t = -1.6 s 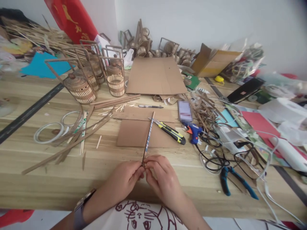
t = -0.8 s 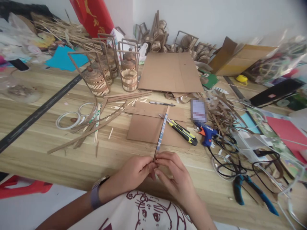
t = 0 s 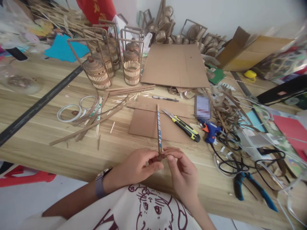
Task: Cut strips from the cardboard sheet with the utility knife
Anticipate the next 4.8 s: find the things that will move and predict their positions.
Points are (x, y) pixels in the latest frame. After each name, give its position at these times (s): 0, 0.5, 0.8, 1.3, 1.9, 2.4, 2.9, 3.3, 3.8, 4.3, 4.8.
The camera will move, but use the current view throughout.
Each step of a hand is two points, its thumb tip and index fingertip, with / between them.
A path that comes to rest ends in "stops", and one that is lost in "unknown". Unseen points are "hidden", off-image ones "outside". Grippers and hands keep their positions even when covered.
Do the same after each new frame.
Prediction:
thin cardboard strip: (159, 135) (163, 136) (158, 135) (163, 134) (162, 133) (159, 138) (162, 142) (164, 139) (159, 142) (164, 143) (165, 142)
printed paper liner strip: hidden hidden hidden hidden hidden hidden (177, 149) (177, 151) (176, 153) (179, 151) (189, 166)
left hand: (163, 161)/(157, 168) (161, 158)/(156, 170) (162, 158)/(159, 165) (162, 156)/(159, 168) (160, 154)/(158, 164) (163, 155)/(162, 162) (162, 160)/(159, 169) (162, 153)/(160, 163) (164, 158)/(161, 164) (161, 158)/(158, 166) (162, 154)/(160, 164)
right hand: (169, 154)/(165, 158) (167, 154)/(163, 155) (167, 155)/(162, 155) (163, 157)/(159, 155) (162, 157)/(159, 155) (168, 154)/(164, 156) (174, 149)/(170, 153) (163, 157)/(161, 154) (171, 153)/(167, 154) (172, 150)/(167, 151) (165, 157)/(163, 156)

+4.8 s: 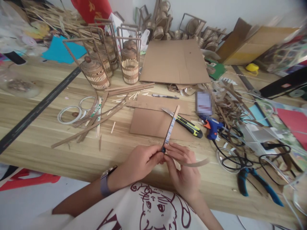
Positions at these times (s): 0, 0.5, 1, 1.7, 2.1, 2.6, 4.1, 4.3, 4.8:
thin cardboard strip: (166, 141) (164, 144) (165, 143) (164, 143) (164, 144) (163, 143) (166, 144) (168, 150) (166, 147)
printed paper liner strip: (191, 164) (194, 158) (190, 152) (186, 160) (185, 145) (185, 165) (201, 166) (194, 150) (211, 176)
left hand: (164, 153)/(162, 162) (167, 155)/(164, 161) (163, 152)/(164, 160) (157, 152)/(160, 161) (162, 154)/(164, 160) (163, 150)/(166, 156) (166, 151)/(164, 160) (167, 156)/(165, 165) (167, 153)/(161, 163)
right hand: (167, 155)/(165, 155) (173, 154)/(171, 155) (170, 154)/(170, 154) (163, 154)/(163, 157) (171, 148)/(171, 148) (165, 155)/(161, 154) (169, 153)/(168, 153) (181, 149)/(177, 150) (171, 153)/(169, 152)

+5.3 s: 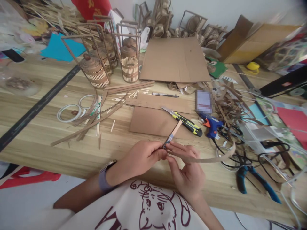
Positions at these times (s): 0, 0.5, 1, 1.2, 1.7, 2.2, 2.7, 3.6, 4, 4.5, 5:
thin cardboard strip: (166, 145) (164, 147) (168, 149) (163, 146) (167, 149) (166, 148) (163, 147) (163, 147) (167, 153) (165, 152) (138, 132)
printed paper liner strip: (206, 160) (197, 151) (192, 146) (202, 156) (195, 148) (190, 152) (193, 158) (206, 167) (194, 154) (191, 152) (163, 134)
left hand: (166, 151)/(162, 160) (167, 152)/(163, 159) (166, 154)/(164, 165) (167, 151)/(162, 158) (166, 154)/(164, 165) (168, 154)/(164, 165) (167, 150)/(161, 159) (166, 149)/(162, 157) (168, 154)/(167, 166) (165, 153)/(166, 162) (127, 132)/(142, 130)
right hand: (169, 154)/(168, 152) (175, 149)/(172, 150) (183, 147)/(176, 146) (175, 152)/(172, 152) (183, 148)/(178, 148) (176, 150)/(174, 149) (169, 154)/(169, 151) (170, 154)/(168, 153) (185, 152)/(181, 154) (187, 150)/(180, 151) (187, 154)/(178, 150)

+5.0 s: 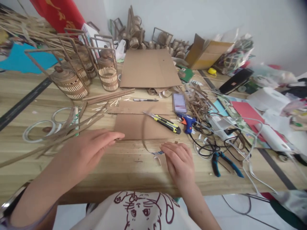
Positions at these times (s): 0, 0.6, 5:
thin cardboard strip: (118, 139) (117, 123) (42, 189)
printed paper liner strip: (144, 137) (194, 142) hidden
left hand: (106, 141)/(122, 137) (118, 129)/(124, 118) (125, 182)/(142, 169)
right hand: (167, 152)/(158, 150) (200, 167)/(194, 162) unknown

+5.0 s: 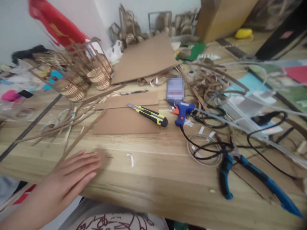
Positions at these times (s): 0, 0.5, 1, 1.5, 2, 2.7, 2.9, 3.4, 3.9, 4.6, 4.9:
thin cardboard strip: (84, 134) (84, 134) (84, 134) (84, 134) (84, 134) (84, 134) (84, 134) (84, 134) (84, 134) (46, 116) (30, 117)
yellow and black utility knife: (150, 115) (150, 115) (150, 115) (144, 103) (127, 99) (83, 93) stops
long narrow cardboard piece: (127, 100) (127, 100) (127, 101) (134, 103) (133, 118) (132, 131) (131, 133) (134, 131) (133, 131) (137, 131) (136, 130)
left hand: (84, 175)/(101, 164) (100, 119)/(104, 115) (100, 109)/(103, 107) (114, 111)/(116, 110) (115, 129)/(118, 120) (105, 142)/(112, 131) (103, 138)/(108, 127) (92, 119)/(95, 123) (66, 103)/(68, 103) (63, 134)/(67, 136) (88, 133)/(91, 120)

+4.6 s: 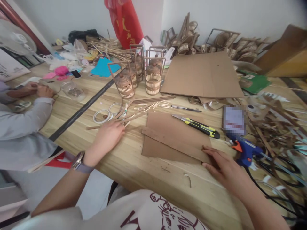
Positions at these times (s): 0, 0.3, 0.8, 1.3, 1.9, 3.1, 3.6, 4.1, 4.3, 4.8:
long narrow cardboard piece: (174, 144) (175, 143) (180, 146) stops
small rectangular cardboard sheet: (176, 134) (176, 134) (188, 132) (184, 131) stops
left hand: (121, 131)/(122, 133) (146, 138)/(148, 126) (148, 144)/(158, 139) (123, 137)/(132, 133) (151, 141)/(156, 133) (148, 136)/(156, 134) stops
right hand: (203, 161)/(201, 152) (203, 161)/(200, 152) (207, 170)/(205, 160) (209, 164)/(206, 154) (209, 161)/(203, 149) (220, 161)/(207, 150) stops

